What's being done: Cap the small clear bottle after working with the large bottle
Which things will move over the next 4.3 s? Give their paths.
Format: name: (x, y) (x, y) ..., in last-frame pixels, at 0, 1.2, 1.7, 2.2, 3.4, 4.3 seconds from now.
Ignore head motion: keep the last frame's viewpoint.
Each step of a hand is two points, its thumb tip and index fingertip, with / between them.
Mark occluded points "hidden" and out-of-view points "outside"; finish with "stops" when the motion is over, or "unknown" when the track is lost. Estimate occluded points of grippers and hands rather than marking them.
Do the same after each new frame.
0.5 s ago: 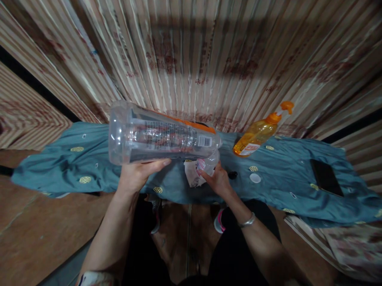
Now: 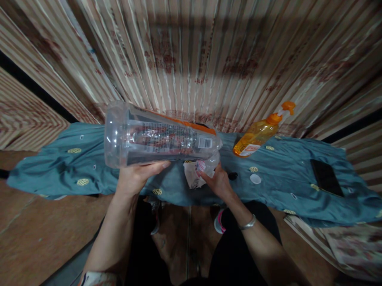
left hand: (170, 161)/(161, 147) (166, 160)/(164, 155) stops

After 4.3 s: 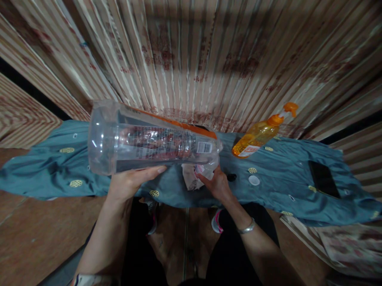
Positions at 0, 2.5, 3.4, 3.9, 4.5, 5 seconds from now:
large clear bottle with orange handle: (152, 143) (151, 143) (149, 139) (148, 137) stops
left hand: (164, 166)/(161, 156) (163, 168)/(158, 162) (164, 163)/(156, 141) (164, 163)/(158, 150) (165, 162)/(155, 140) (163, 160)/(154, 139)

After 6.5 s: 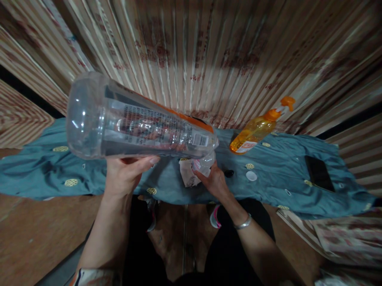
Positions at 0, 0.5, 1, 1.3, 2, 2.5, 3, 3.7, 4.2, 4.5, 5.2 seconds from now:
large clear bottle with orange handle: (138, 126) (137, 125) (136, 124) (134, 123) (133, 121) (132, 118) (131, 114) (130, 109) (131, 104) (133, 100) (133, 98)
left hand: (159, 158)/(144, 133) (160, 158)/(144, 132) (162, 157)/(144, 128) (162, 156)/(145, 129) (163, 157)/(148, 135) (165, 156)/(140, 118) (166, 155)/(134, 111) (164, 154)/(135, 116) (165, 153)/(148, 135) (164, 152)/(154, 142) (162, 151)/(153, 140)

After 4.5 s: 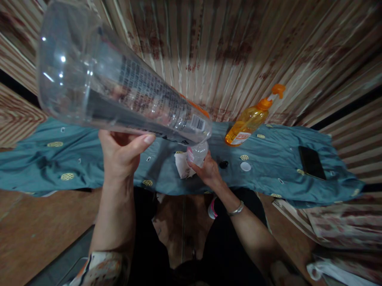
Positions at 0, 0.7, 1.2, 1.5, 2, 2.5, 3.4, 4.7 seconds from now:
large clear bottle with orange handle: (121, 86) (122, 84) (122, 81) (123, 81) (125, 76) (132, 81) (155, 137) (143, 143)
left hand: (155, 139)/(146, 130) (154, 137)/(145, 128) (156, 134)/(147, 125) (157, 135)/(149, 125) (159, 134)/(151, 123) (159, 125)/(144, 113) (143, 150)/(156, 142) (141, 156)/(157, 149)

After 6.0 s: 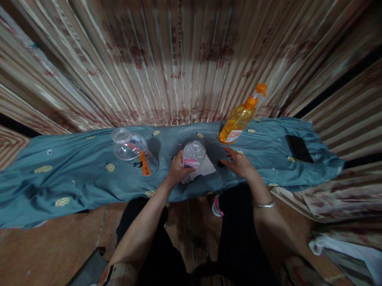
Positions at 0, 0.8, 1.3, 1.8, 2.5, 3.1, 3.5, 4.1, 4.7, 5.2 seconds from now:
black bottle cap: (221, 163) (201, 141) (199, 143) (200, 143) (199, 142) (199, 143) (199, 143) (200, 143) (204, 143) (200, 140)
right hand: (221, 160)/(221, 148) (203, 147)/(194, 139) (201, 147)/(197, 145) (199, 147)/(200, 142) (197, 149)/(196, 139) (195, 148)/(204, 140) (197, 147)/(202, 142) (196, 148)/(202, 142) (211, 131)/(211, 133) unknown

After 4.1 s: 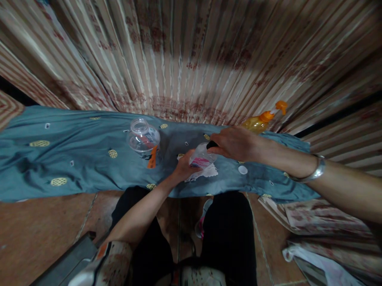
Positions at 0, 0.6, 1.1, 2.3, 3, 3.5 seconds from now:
small clear bottle with pink label: (202, 156) (203, 156) (202, 155) (194, 156) (196, 157) (199, 155)
black bottle cap: (212, 145) (212, 145) (208, 142) (201, 139) (202, 142) (204, 146)
white paper tissue: (205, 172) (205, 172) hidden (197, 153) (206, 153) (204, 135)
left hand: (203, 169)/(200, 153) (202, 169)/(199, 153) (202, 168)/(197, 153) (193, 155)/(192, 149) (197, 167)/(192, 152) (199, 169)/(195, 153)
right hand: (209, 150)/(214, 145) (227, 136)/(224, 138) unknown

